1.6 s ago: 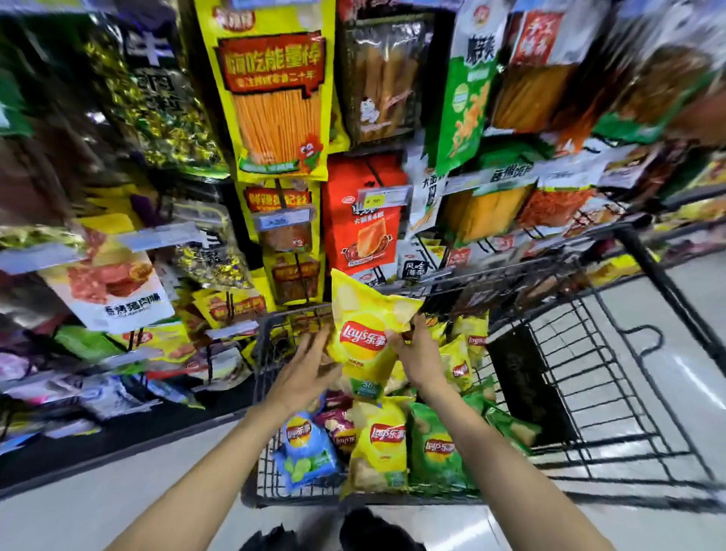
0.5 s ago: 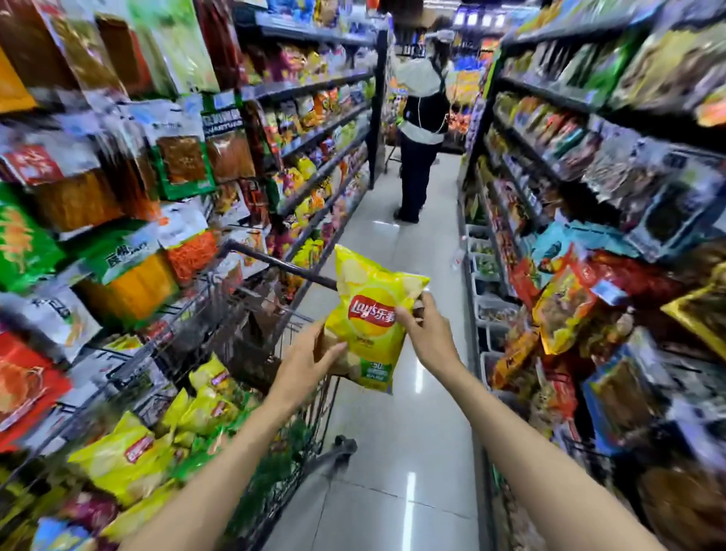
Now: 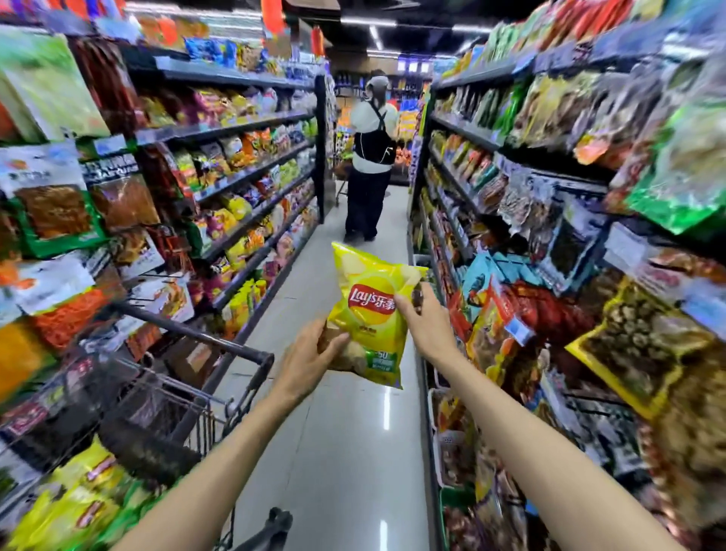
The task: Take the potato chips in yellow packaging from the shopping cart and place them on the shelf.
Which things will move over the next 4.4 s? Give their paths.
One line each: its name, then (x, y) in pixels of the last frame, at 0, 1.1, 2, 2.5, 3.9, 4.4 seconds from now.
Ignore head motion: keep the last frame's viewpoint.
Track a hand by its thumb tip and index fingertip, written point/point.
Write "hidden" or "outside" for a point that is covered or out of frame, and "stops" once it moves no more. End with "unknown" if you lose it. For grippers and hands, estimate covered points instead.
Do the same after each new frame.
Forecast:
yellow Lay's chip bag: (370, 315) (404, 142) (391, 116) (337, 103) (212, 108) (178, 102)
left hand: (348, 334)/(341, 326) (393, 146)/(391, 141) (386, 120)/(383, 116) (334, 109)/(331, 109) (208, 114)/(204, 120) (170, 100)/(162, 110)
right hand: (394, 292)/(404, 287) (423, 116)/(429, 121) (403, 98)/(408, 95) (347, 89)/(351, 88) (207, 100)/(198, 95) (185, 116)/(171, 96)

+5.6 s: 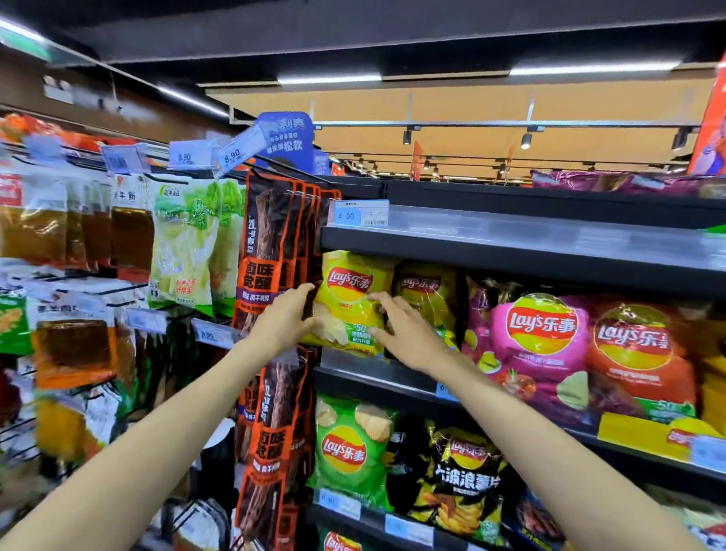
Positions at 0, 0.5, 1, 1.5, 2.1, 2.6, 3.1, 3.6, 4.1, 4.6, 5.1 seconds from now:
left hand: (321, 321)/(311, 284) (180, 423)/(183, 395) outside unknown
right hand: (369, 327)/(367, 294) (242, 417)/(241, 394) outside unknown

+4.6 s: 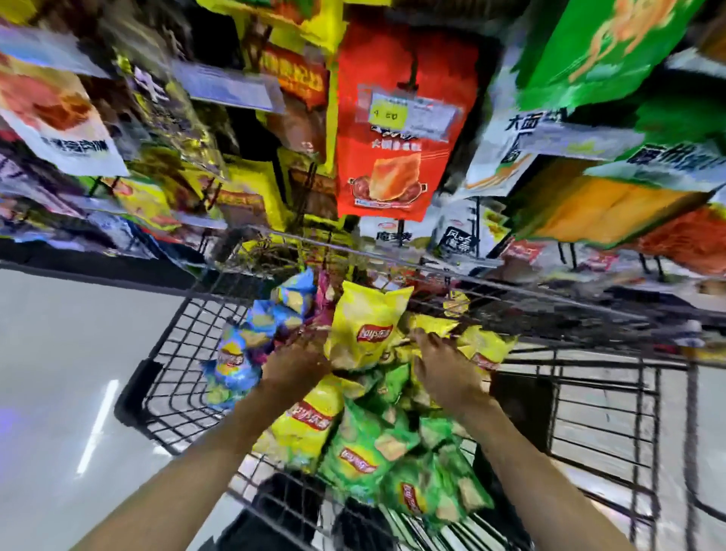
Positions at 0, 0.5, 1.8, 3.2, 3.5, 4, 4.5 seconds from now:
yellow Lay's chip bag: (366, 326) (368, 325) (524, 368) hidden hidden hidden hidden
left hand: (330, 359)/(327, 330) (344, 362)/(327, 322) (458, 401)/(464, 330) unknown
right hand: (415, 355)/(412, 325) (387, 335)/(410, 313) (566, 396)/(596, 378) unknown

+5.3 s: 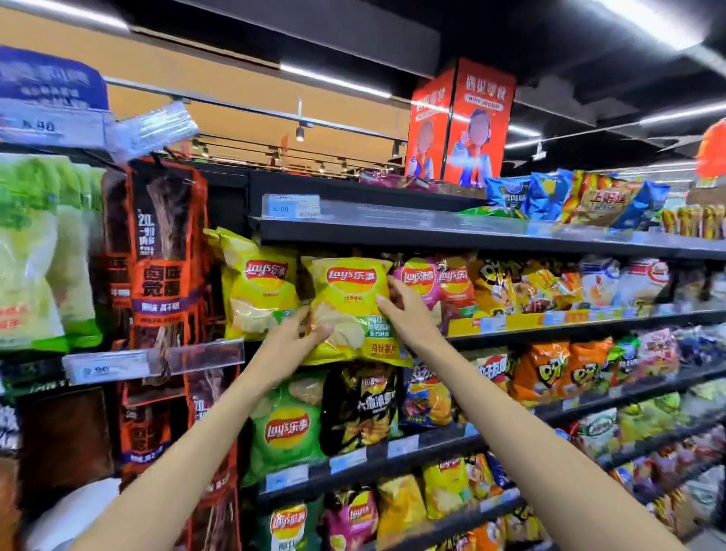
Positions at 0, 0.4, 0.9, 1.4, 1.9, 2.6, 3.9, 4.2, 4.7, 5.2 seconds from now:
yellow Lay's chip bag: (352, 309) (340, 283) (346, 277) (351, 278) (361, 283) (368, 293) hidden hidden hidden hidden
left hand: (338, 322)/(316, 303) (314, 288)/(290, 278) (317, 290)/(296, 280) (319, 311)/(295, 290) (308, 315)/(299, 288) (59, 538)/(58, 488) unknown
right hand: (374, 296)/(385, 276) (345, 307)/(353, 259) (351, 304)/(343, 266) (357, 310)/(338, 270) (339, 313)/(339, 272) (166, 483)/(160, 445) unknown

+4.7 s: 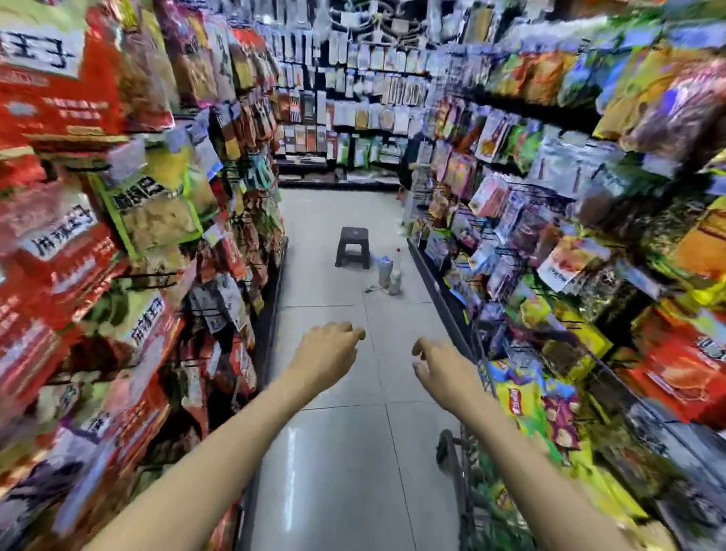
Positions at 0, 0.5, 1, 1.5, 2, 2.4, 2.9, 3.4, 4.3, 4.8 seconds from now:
yellow Lay's chip bag: (521, 404) (521, 404) (521, 404) (521, 404) (515, 405) (505, 411) (515, 400) (552, 378) (548, 433) outside
left hand: (351, 344)/(362, 331) (438, 288)/(447, 285) (503, 296)/(512, 297) (517, 337)/(527, 342) (500, 380)/(507, 381) (499, 393)/(499, 394) (509, 384)/(507, 386) (540, 348)/(535, 359) (538, 375)/(569, 409) (453, 507)/outside
right hand: (417, 358)/(417, 348) (477, 315)/(480, 314) (539, 324)/(544, 324) (547, 367)/(553, 372) (522, 394)/(522, 415) (519, 418)/(528, 438) (530, 398)/(545, 424) (564, 372)/(564, 387) (541, 397)/(542, 427) outside

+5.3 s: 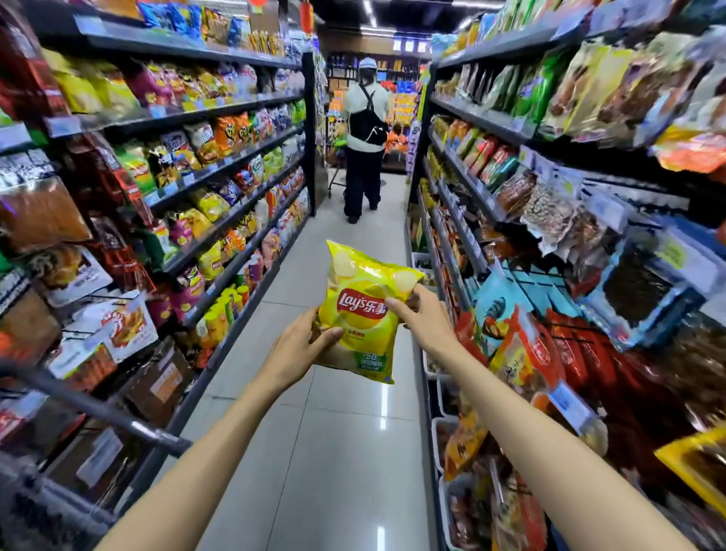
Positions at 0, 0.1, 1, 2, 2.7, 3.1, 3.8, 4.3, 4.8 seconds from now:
yellow Lay's chip bag: (362, 311) (355, 281) (272, 179) (155, 95) (142, 74) (136, 76) (139, 77) (144, 78) (149, 77)
left hand: (341, 325)/(333, 310) (338, 294)/(331, 284) (264, 191)/(255, 189) (145, 101)/(136, 115) (125, 75)/(113, 81) (122, 83)/(107, 83) (127, 85)/(93, 78) (132, 89)/(102, 83) (143, 128)/(123, 115)
right hand: (385, 298)/(390, 294) (374, 265)/(381, 266) (280, 171)/(282, 173) (160, 96)/(163, 91) (147, 98)/(130, 64) (142, 103)/(128, 67) (147, 102)/(132, 72) (154, 104)/(142, 73) (161, 132)/(146, 121)

